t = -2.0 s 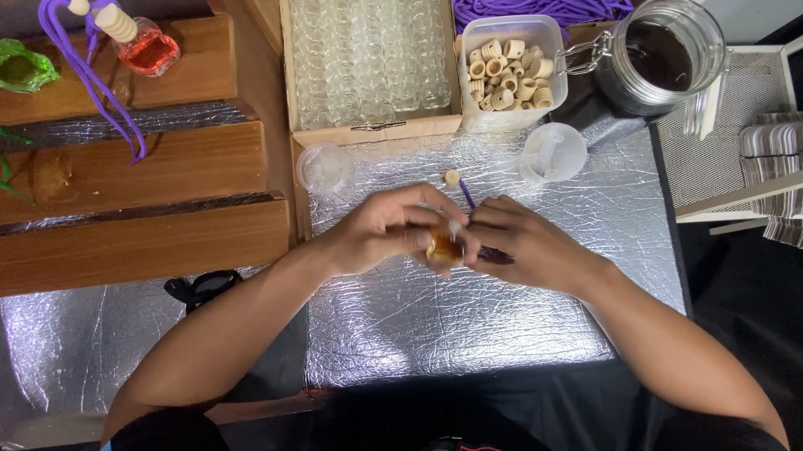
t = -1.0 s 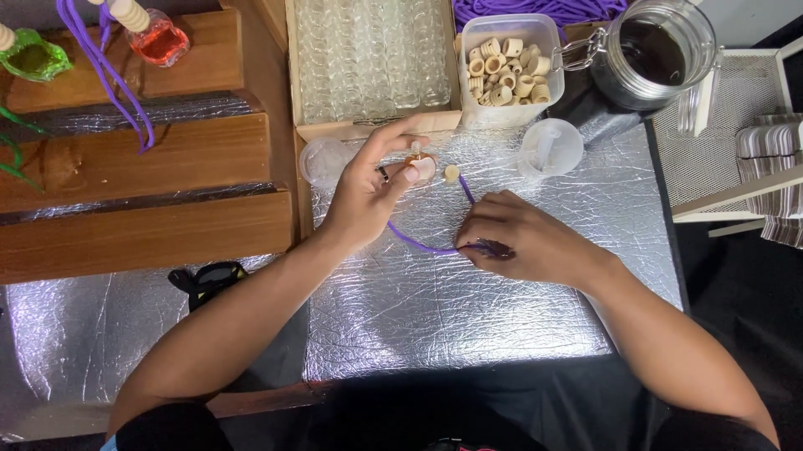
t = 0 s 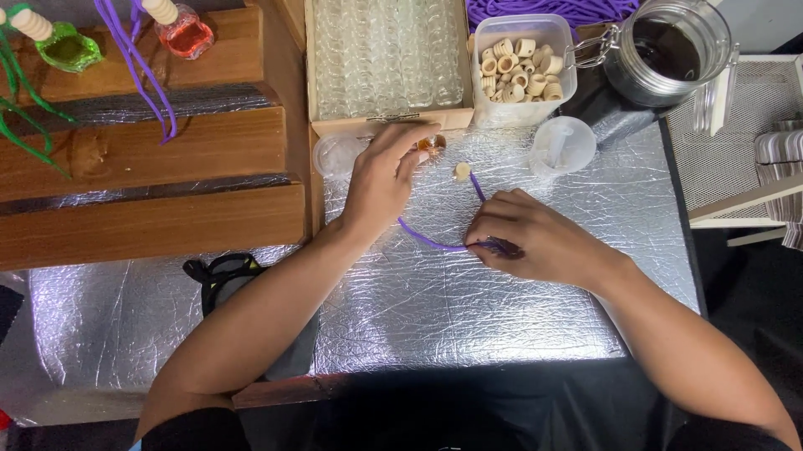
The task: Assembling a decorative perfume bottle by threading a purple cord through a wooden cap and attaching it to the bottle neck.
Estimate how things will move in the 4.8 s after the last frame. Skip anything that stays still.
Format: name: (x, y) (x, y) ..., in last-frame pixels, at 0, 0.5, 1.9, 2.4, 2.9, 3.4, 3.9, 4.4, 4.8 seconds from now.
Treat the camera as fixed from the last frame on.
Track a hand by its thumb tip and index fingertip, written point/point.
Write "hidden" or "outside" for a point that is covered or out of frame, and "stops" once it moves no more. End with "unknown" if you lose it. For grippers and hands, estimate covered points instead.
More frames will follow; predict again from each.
ribbed wooden cap: (462, 170) (462, 170) (446, 185) (433, 181) (434, 179) (446, 188) (449, 190) (450, 193) (456, 206)
purple cord: (457, 248) (457, 248) (498, 258) (488, 251) (477, 242) (485, 236) (486, 241) (493, 250) (495, 260)
left hand: (421, 154)/(439, 130) (412, 152)/(433, 125) (437, 185)/(443, 170) (426, 185)/(433, 169) (425, 180)/(439, 165) (435, 190)/(448, 180) (435, 194)/(449, 178) (441, 207)/(451, 184) (439, 215)/(449, 199)
right hand: (468, 256)/(473, 253) (470, 258)/(472, 248) (483, 198)/(477, 192) (480, 192)/(476, 184) (470, 188)/(471, 181) (466, 191)/(468, 184) (464, 188)/(467, 181) (463, 199)/(462, 191) (457, 205)/(450, 206)

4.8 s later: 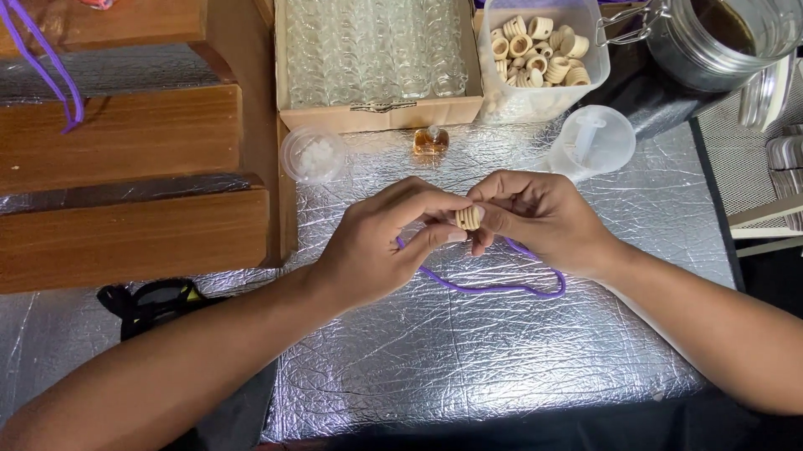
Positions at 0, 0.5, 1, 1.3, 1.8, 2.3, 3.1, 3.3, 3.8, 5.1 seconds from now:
ribbed wooden cap: (468, 218) (472, 225) (471, 222) (470, 223) (468, 222) (470, 224) (459, 204) (462, 208) stops
left hand: (449, 230)/(462, 208) (455, 239)/(469, 217) (453, 233)/(468, 213) (455, 235)/(469, 215) (454, 234)/(469, 214) (454, 235)/(470, 216) (440, 213)/(457, 187) (438, 218)/(455, 193) (439, 213)/(447, 198) (443, 219)/(443, 212)
right hand: (472, 216)/(461, 217) (473, 219)/(459, 225) (474, 214)/(462, 225) (476, 217)/(464, 226) (476, 218)/(463, 224) (480, 219)/(465, 224) (472, 221)/(464, 165) (464, 223)/(456, 188) (466, 219)/(460, 188) (458, 228)/(453, 201)

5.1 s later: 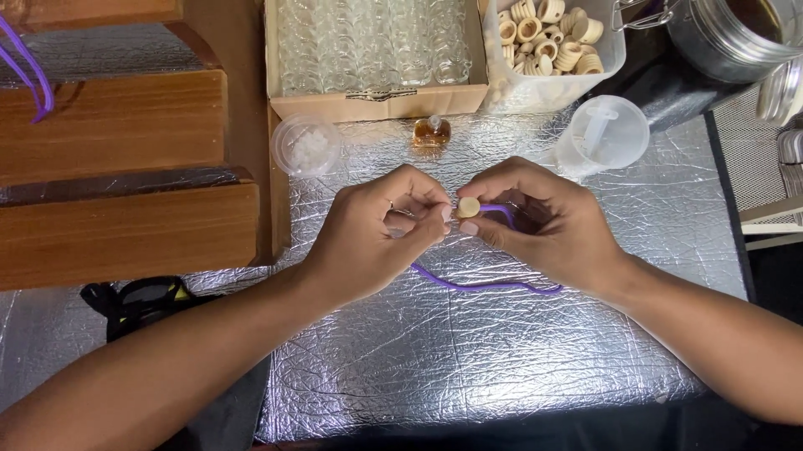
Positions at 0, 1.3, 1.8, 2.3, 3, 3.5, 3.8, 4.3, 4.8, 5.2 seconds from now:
ribbed wooden cap: (468, 207) (474, 202) (479, 198) (484, 191) (489, 185) (493, 182) (494, 180) (495, 176) (499, 173) (501, 170)
purple cord: (522, 286) (528, 270) (532, 269) (527, 251) (526, 241) (527, 239) (527, 236) (526, 232) (529, 228) (530, 225)
left hand: (445, 215)/(445, 208) (446, 212)/(461, 199) (446, 215)/(463, 194) (448, 222)/(466, 189) (447, 235)/(471, 180) (450, 241)/(475, 178) (448, 248)/(478, 178) (452, 262)/(475, 167) (451, 276)/(482, 165) (453, 284)/(484, 158)
right hand: (460, 225)/(456, 196) (472, 217)/(469, 187) (479, 209)/(477, 186) (483, 200)/(482, 176) (486, 194)/(487, 172) (490, 192)/(488, 168) (490, 189)/(489, 166) (492, 197)/(497, 163) (497, 190)/(501, 158) (499, 189)/(506, 157)

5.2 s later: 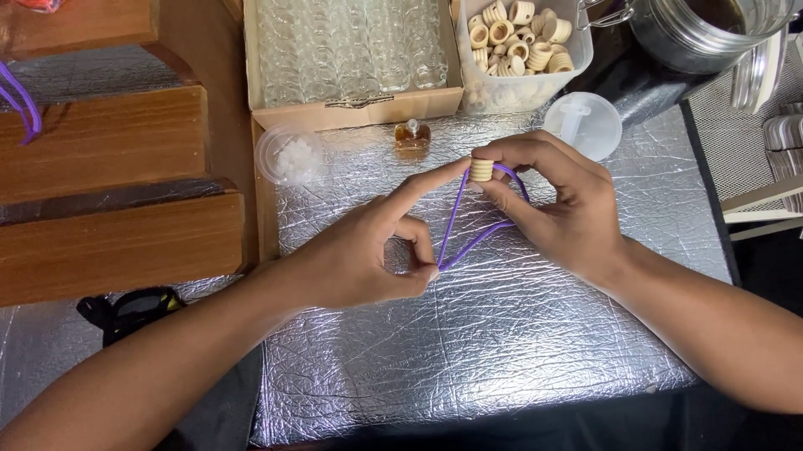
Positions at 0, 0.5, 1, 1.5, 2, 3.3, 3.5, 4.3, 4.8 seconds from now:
ribbed wooden cap: (481, 170) (482, 171) (483, 169) (483, 172) (445, 213) (446, 215) (454, 203) (463, 196) (468, 193)
purple cord: (511, 223) (509, 228) (507, 220) (507, 223) (486, 248) (467, 245) (481, 244) (487, 238) (491, 234)
left hand: (438, 284)/(463, 160) (443, 291)/(463, 162) (438, 305)/(465, 162) (449, 281)/(464, 168) (438, 229)/(443, 185) (438, 230)/(431, 212) (430, 216)/(439, 199) (431, 217)/(446, 189) (434, 222)/(451, 187)
right hand: (480, 189)/(484, 158) (480, 191)/(485, 159) (480, 189)/(486, 155) (481, 191)/(485, 158) (456, 245)/(449, 193) (450, 234)/(443, 202) (457, 225)/(455, 189) (466, 214)/(466, 181) (468, 212)/(471, 177)

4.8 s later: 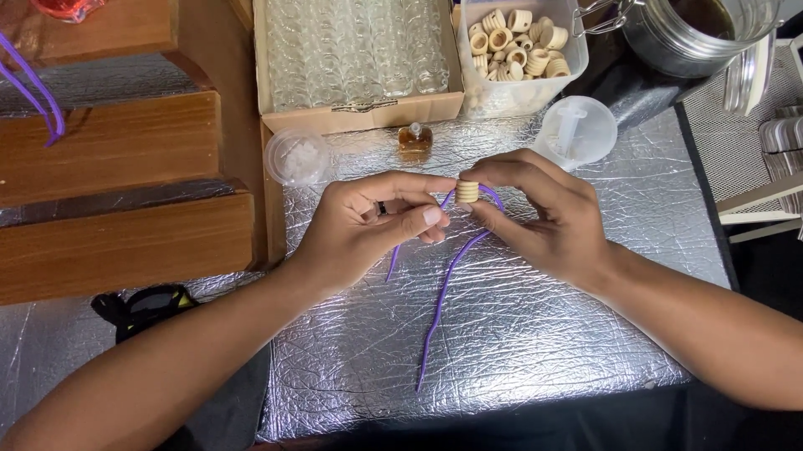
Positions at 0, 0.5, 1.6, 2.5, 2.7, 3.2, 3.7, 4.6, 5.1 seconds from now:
ribbed wooden cap: (467, 192) (471, 186) (479, 176) (487, 169) (475, 188) (449, 222) (444, 203) (400, 147) (406, 152)
purple cord: (489, 231) (507, 200) (507, 182) (507, 171) (496, 188) (473, 223) (457, 215) (413, 155) (418, 155)
left hand: (434, 219)/(451, 186) (435, 225)/(455, 182) (441, 241)/(460, 170) (448, 261)/(465, 164) (436, 230)/(456, 182) (445, 237)/(459, 193) (440, 214)/(454, 188) (401, 159)/(403, 128) (405, 164)/(410, 130)
right hand: (467, 210)/(470, 176) (471, 204)/(474, 170) (481, 194)/(483, 159) (486, 187)/(493, 153) (474, 203)/(479, 170) (491, 201)/(449, 172) (468, 207)/(433, 233) (456, 301)/(443, 321) (466, 317)/(416, 311)

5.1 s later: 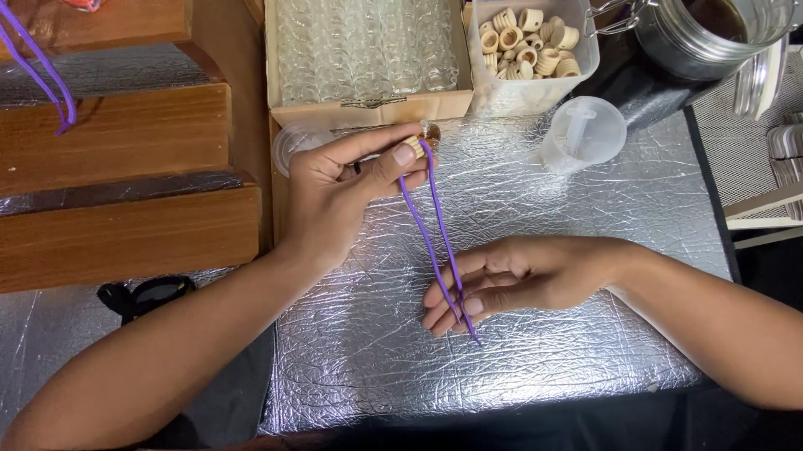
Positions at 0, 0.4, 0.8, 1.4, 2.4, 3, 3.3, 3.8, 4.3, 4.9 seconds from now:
ribbed wooden cap: (414, 147) (442, 193) (457, 200) (462, 190) (462, 192) (456, 218) (447, 204) (408, 152) (401, 143) (403, 144)
purple cord: (427, 150) (460, 196) (472, 204) (478, 190) (477, 190) (471, 216) (460, 203) (418, 151) (412, 142) (415, 142)
left hand: (413, 159)/(418, 125) (438, 203)/(433, 176) (442, 214)/(444, 197) (438, 209)/(449, 186) (437, 204)/(444, 187) (450, 226)/(467, 196) (444, 211)/(456, 192) (407, 156)/(417, 134) (396, 146)/(409, 120) (394, 149)/(410, 117)
right hand: (471, 313)/(420, 306) (473, 225)/(456, 182) (459, 223)/(458, 192) (464, 215)/(464, 181) (468, 216)/(466, 186) (488, 180)/(424, 190) (470, 206)/(434, 226) (455, 241)/(448, 272) (458, 306)/(440, 319) (457, 307)/(437, 320)

